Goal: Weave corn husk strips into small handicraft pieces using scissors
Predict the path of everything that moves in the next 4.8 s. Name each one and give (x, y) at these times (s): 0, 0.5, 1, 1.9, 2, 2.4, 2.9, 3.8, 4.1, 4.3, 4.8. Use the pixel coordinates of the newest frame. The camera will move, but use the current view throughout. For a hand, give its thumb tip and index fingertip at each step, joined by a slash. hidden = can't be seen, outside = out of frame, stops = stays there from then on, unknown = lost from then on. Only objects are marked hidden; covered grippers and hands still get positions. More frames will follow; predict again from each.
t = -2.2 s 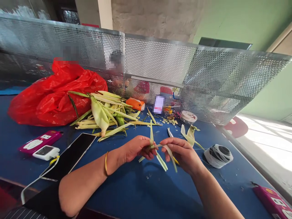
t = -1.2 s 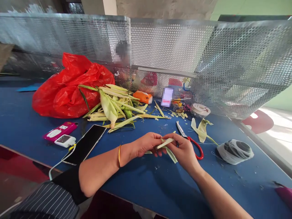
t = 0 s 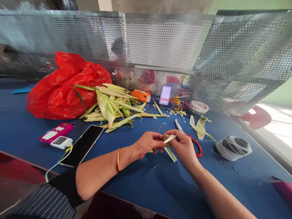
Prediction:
pale green woven corn husk strips: (166, 143) (164, 136) (161, 133) (163, 133) (164, 135) (165, 142) (169, 151) (167, 148) (165, 140) (164, 140) (168, 143)
left hand: (170, 146)/(169, 143) (161, 133)/(165, 135) (158, 129)/(161, 131) (160, 132)/(162, 135) (162, 134)/(163, 137) (167, 134)/(164, 143) (175, 146)/(168, 154) (171, 142)/(170, 152) (167, 137)/(167, 145) (166, 136)/(167, 143) (169, 138)/(172, 149)
right hand: (166, 136)/(166, 135) (172, 132)/(169, 138) (176, 137)/(174, 144) (172, 137)/(171, 145) (171, 137)/(172, 146) (169, 138)/(171, 147) (167, 136)/(170, 141) (169, 134)/(170, 137) (177, 127)/(175, 135) (171, 129)/(171, 140) (175, 127)/(178, 136)

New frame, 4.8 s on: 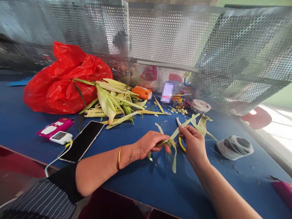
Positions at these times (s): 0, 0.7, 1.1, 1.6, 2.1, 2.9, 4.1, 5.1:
pale green woven corn husk strips: (170, 141) (161, 128) (157, 127) (159, 132) (162, 130) (162, 131) (167, 137) (170, 137)
left hand: (171, 136)/(174, 147) (161, 123)/(165, 127) (155, 119)/(161, 121) (162, 125)/(165, 126) (163, 126)/(165, 129) (166, 130)/(163, 133) (166, 131)/(164, 135) (166, 128)/(166, 132)
right hand: (178, 125)/(180, 134) (154, 140)/(154, 147) (161, 141)/(165, 153) (169, 132)/(168, 132) (169, 134)/(166, 136) (169, 134)/(169, 141) (170, 130)/(173, 137) (179, 127)/(181, 135)

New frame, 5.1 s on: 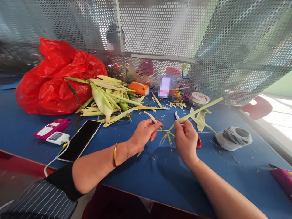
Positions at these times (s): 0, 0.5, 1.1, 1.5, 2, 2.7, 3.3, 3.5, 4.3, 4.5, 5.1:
pale green woven corn husk strips: (167, 132) (165, 136) (161, 122) (159, 125) (158, 126) (157, 127) (161, 126) (160, 126) (165, 135) (164, 132) (164, 130)
left hand: (163, 123)/(163, 127) (170, 132)/(168, 139) (160, 122)/(164, 122) (163, 125)/(164, 123) (163, 124)/(162, 126) (164, 125)/(161, 126) (164, 129)/(164, 130) (165, 129)/(163, 131) (168, 143)/(166, 145) (167, 137)/(166, 138) (168, 138)/(166, 139)
right hand: (176, 121)/(178, 130) (168, 125)/(170, 132) (171, 126)/(170, 131) (157, 133)/(160, 142) (156, 137)/(163, 146) (155, 139)/(162, 148) (166, 126)/(164, 128) (163, 130)/(162, 127) (165, 127)/(166, 125) (167, 126)/(165, 128) (162, 130)/(161, 133)

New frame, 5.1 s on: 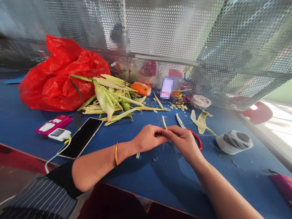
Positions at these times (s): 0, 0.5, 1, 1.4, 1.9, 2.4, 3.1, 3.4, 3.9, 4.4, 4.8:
pale green woven corn husk strips: (166, 131) (168, 137) (167, 137) (168, 136) (166, 131) (164, 126) (167, 132) (167, 132) (169, 133) (165, 125) (165, 125)
left hand: (170, 138)/(167, 140) (172, 144)/(169, 146) (170, 142)/(165, 146) (172, 141)/(163, 146) (172, 135)/(163, 139) (169, 130)/(161, 135) (173, 138)/(161, 140) (173, 138)/(169, 141) (172, 138)/(174, 138) (169, 129)/(166, 132) (168, 127)/(164, 131)
right hand: (164, 130)/(163, 133) (168, 128)/(169, 131) (170, 126)/(172, 130) (172, 124)/(169, 130) (172, 127)/(170, 131) (168, 130)/(168, 133) (171, 128)/(173, 134) (172, 127)/(174, 134) (172, 127)/(176, 134) (169, 128)/(170, 137) (170, 129)/(174, 140)

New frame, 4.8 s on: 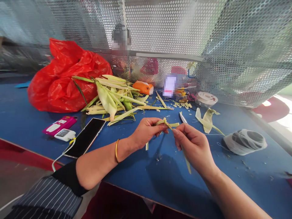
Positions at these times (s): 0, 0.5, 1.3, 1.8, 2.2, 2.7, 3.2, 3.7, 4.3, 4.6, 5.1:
pale green woven corn husk strips: (167, 125) (167, 123) (172, 130) (173, 137) (175, 137) (174, 138) (175, 145) (173, 133) (167, 126) stops
left hand: (171, 126)/(167, 131) (170, 125)/(167, 127) (173, 127)/(175, 130) (176, 135)/(175, 140) (171, 129)/(172, 127) (178, 139)/(173, 146) (180, 146)/(174, 153) (173, 127)/(174, 133) (172, 129)/(170, 123) (170, 127)/(168, 123) (167, 123)/(169, 122)
right hand: (173, 129)/(177, 140) (173, 127)/(177, 138) (180, 126)/(179, 132) (172, 129)/(171, 129) (179, 123)/(180, 128) (173, 128)/(176, 130) (174, 127)/(177, 131) (190, 122)/(189, 123) (164, 135)/(163, 139) (164, 138)/(165, 143) (165, 136)/(166, 143)

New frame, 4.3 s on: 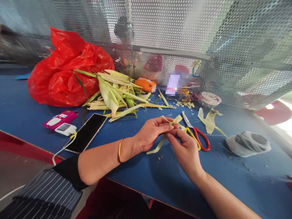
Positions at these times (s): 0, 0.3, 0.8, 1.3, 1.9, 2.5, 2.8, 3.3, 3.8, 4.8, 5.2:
pale green woven corn husk strips: (170, 124) (170, 126) (169, 125) (168, 127) (168, 132) (169, 133) (172, 131) (173, 130) (173, 129) (173, 127) (173, 126)
left hand: (176, 127)/(174, 122) (174, 126)/(172, 122) (171, 121)/(172, 120) (177, 129)/(174, 128) (171, 137)/(173, 138) (176, 132)/(174, 138) (177, 131)/(176, 136) (176, 133)/(179, 134) (177, 132)/(171, 134) (176, 131)/(171, 133) (174, 130)/(171, 132)
right hand: (168, 133)/(166, 137) (167, 136)/(168, 141) (168, 135)/(169, 141) (178, 127)/(176, 131) (179, 129)/(180, 135) (179, 128)/(180, 135) (182, 127)/(182, 133) (181, 125)/(181, 132) (182, 126)/(182, 133) (179, 127)/(180, 135) (179, 127)/(181, 135)

